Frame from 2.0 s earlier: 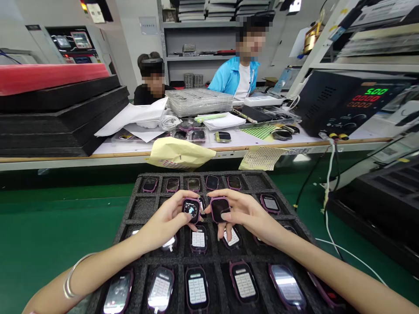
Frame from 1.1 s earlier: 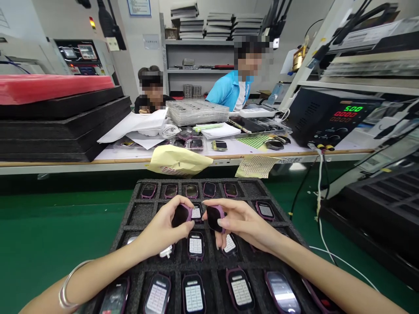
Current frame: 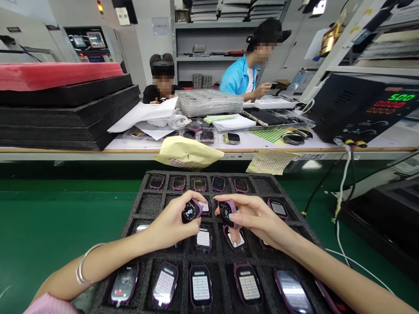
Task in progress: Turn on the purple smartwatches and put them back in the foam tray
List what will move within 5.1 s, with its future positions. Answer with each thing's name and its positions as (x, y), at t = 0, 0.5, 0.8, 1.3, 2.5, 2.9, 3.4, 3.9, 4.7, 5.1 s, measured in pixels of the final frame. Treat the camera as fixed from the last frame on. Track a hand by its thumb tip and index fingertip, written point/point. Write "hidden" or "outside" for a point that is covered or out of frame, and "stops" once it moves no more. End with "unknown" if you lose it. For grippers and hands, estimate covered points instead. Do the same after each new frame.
purple smartwatch: (227, 213) (229, 211) (228, 212) (230, 212) (227, 213) (227, 214) (230, 214) (244, 191) (255, 188) (262, 186)
purple smartwatch: (241, 185) (241, 185) (241, 185) (241, 185) (241, 185) (241, 185) (241, 185) (240, 184) (238, 183) (220, 201)
left hand: (197, 219)/(207, 205) (197, 217)/(205, 203) (196, 218)/(204, 204) (196, 216)/(203, 204) (200, 213)/(207, 200) (201, 214)/(207, 200) (208, 208)/(205, 200) (208, 214)/(205, 201) (204, 221)/(205, 202) (199, 211)/(202, 198)
right hand: (230, 215)/(214, 197) (232, 216)/(216, 197) (231, 215)/(216, 197) (233, 216)/(216, 198) (226, 216)/(214, 194) (225, 214)/(213, 195) (230, 204)/(215, 196) (241, 203)/(233, 179) (231, 181)/(234, 181) (219, 191)/(207, 183)

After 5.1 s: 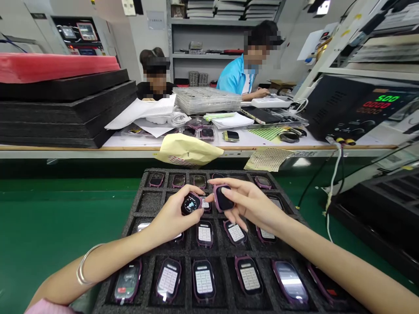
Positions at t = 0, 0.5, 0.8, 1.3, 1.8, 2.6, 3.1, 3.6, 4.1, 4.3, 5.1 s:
purple smartwatch: (223, 197) (221, 198) (221, 200) (222, 210) (223, 207) (221, 208) (221, 209) (222, 203) (223, 207) (218, 207) (223, 211)
left hand: (201, 208)/(204, 195) (201, 207)/(203, 194) (200, 209)/(203, 196) (198, 214)/(201, 207) (198, 214)/(200, 207) (196, 211)/(198, 204) (198, 210)/(198, 203) (201, 208)/(205, 192) (200, 210)/(205, 193) (201, 214)/(201, 199) (196, 217)/(198, 208)
right hand: (221, 188)/(209, 180) (226, 196)/(211, 180) (226, 199)/(212, 181) (228, 208)/(210, 194) (229, 206)/(212, 191) (227, 208)/(211, 193) (227, 209)/(210, 194) (224, 206)/(212, 189) (223, 208)/(211, 191) (224, 209)/(209, 191) (224, 217)/(210, 198)

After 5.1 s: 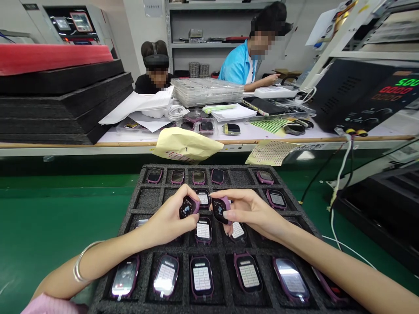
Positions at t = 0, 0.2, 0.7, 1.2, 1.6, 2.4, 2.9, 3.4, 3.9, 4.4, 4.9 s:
purple smartwatch: (221, 209) (221, 209) (223, 211) (228, 207) (226, 206) (220, 205) (222, 205) (223, 205) (224, 203) (233, 178) hidden
left hand: (194, 214)/(197, 204) (194, 212)/(196, 203) (195, 216)/(198, 206) (193, 212)/(194, 203) (193, 210)/(194, 202) (201, 209)/(199, 194) (199, 206)/(204, 191) (198, 205)/(203, 192) (203, 198)/(203, 192) (203, 201)/(202, 193) (204, 206)/(203, 195)
right hand: (223, 215)/(209, 195) (224, 213)/(209, 196) (225, 213)/(208, 197) (230, 212)/(213, 195) (229, 209)/(211, 192) (224, 204)/(208, 188) (223, 206)/(210, 186) (220, 205)/(209, 187) (226, 189)/(212, 185) (227, 187)/(223, 165) (225, 173)/(222, 172)

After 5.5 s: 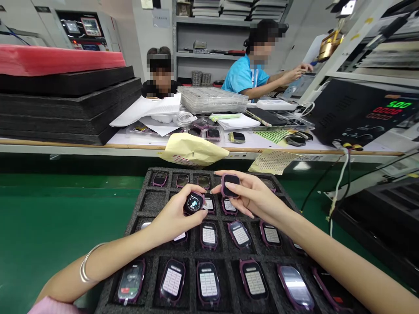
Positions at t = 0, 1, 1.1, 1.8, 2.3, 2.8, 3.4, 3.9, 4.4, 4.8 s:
purple smartwatch: (230, 186) (227, 201) (228, 202) (227, 204) (228, 202) (229, 204) (224, 203) (224, 204) stops
left hand: (205, 211)/(206, 193) (199, 216)/(202, 206) (200, 215)/(202, 207) (198, 214)/(201, 204) (197, 211)/(200, 202) (197, 210)/(199, 203) (201, 204)/(208, 192) (204, 207)/(208, 194) (201, 213)/(201, 203) (198, 215)/(200, 207)
right hand: (226, 181)/(217, 173) (234, 200)/(217, 187) (234, 199)/(217, 187) (232, 201)/(215, 188) (231, 200)/(216, 187) (234, 201)/(217, 189) (227, 204)/(213, 189) (226, 203)/(213, 189) (230, 208)/(213, 194) (229, 207)/(213, 194)

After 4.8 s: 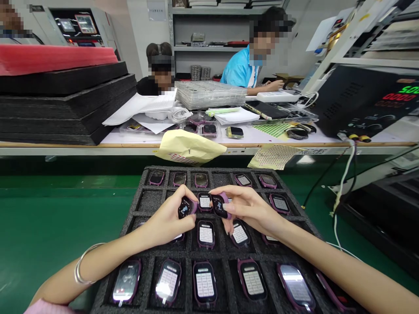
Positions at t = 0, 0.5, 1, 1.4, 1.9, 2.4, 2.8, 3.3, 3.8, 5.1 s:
purple smartwatch: (187, 208) (187, 207) (187, 204) (185, 200) (182, 201) (183, 201) (193, 202) (194, 202) (194, 203) (188, 198)
purple smartwatch: (221, 205) (221, 204) (223, 201) (224, 201) (225, 202) (224, 202) (218, 201) (221, 204) (222, 204) (223, 178)
left hand: (193, 214)/(195, 206) (193, 213)/(195, 204) (193, 210)/(196, 199) (192, 206)/(193, 197) (191, 204)/(191, 196) (190, 205)/(191, 197) (201, 207)/(204, 191) (196, 207)/(204, 189) (199, 206)/(204, 190) (197, 198)/(196, 186)
right hand: (224, 206)/(209, 192) (222, 205)/(208, 190) (225, 203)/(211, 187) (225, 203)/(212, 187) (226, 203)/(214, 189) (226, 203)/(213, 189) (220, 201)/(208, 190) (220, 206)/(209, 189) (217, 203)/(210, 191) (219, 181)/(214, 171)

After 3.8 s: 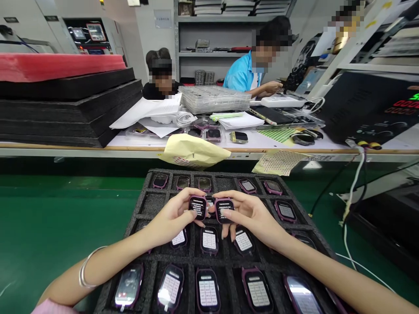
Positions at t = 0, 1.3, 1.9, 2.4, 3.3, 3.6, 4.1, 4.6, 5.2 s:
purple smartwatch: (198, 208) (191, 203) (184, 201) (183, 200) (180, 204) stops
purple smartwatch: (225, 210) (226, 184) hidden hidden hidden hidden hidden (218, 181) (218, 181)
purple smartwatch: (205, 184) (205, 184) (201, 181) (205, 190) (206, 198) stops
left hand: (202, 211)/(208, 195) (201, 203)/(200, 191) (194, 209)/(192, 190) (192, 206)/(190, 190) (188, 210)/(188, 200) stops
right hand: (221, 209)/(213, 196) (222, 186)/(218, 176) (195, 183)/(199, 176) (204, 189)/(198, 174) (212, 199)/(199, 184) stops

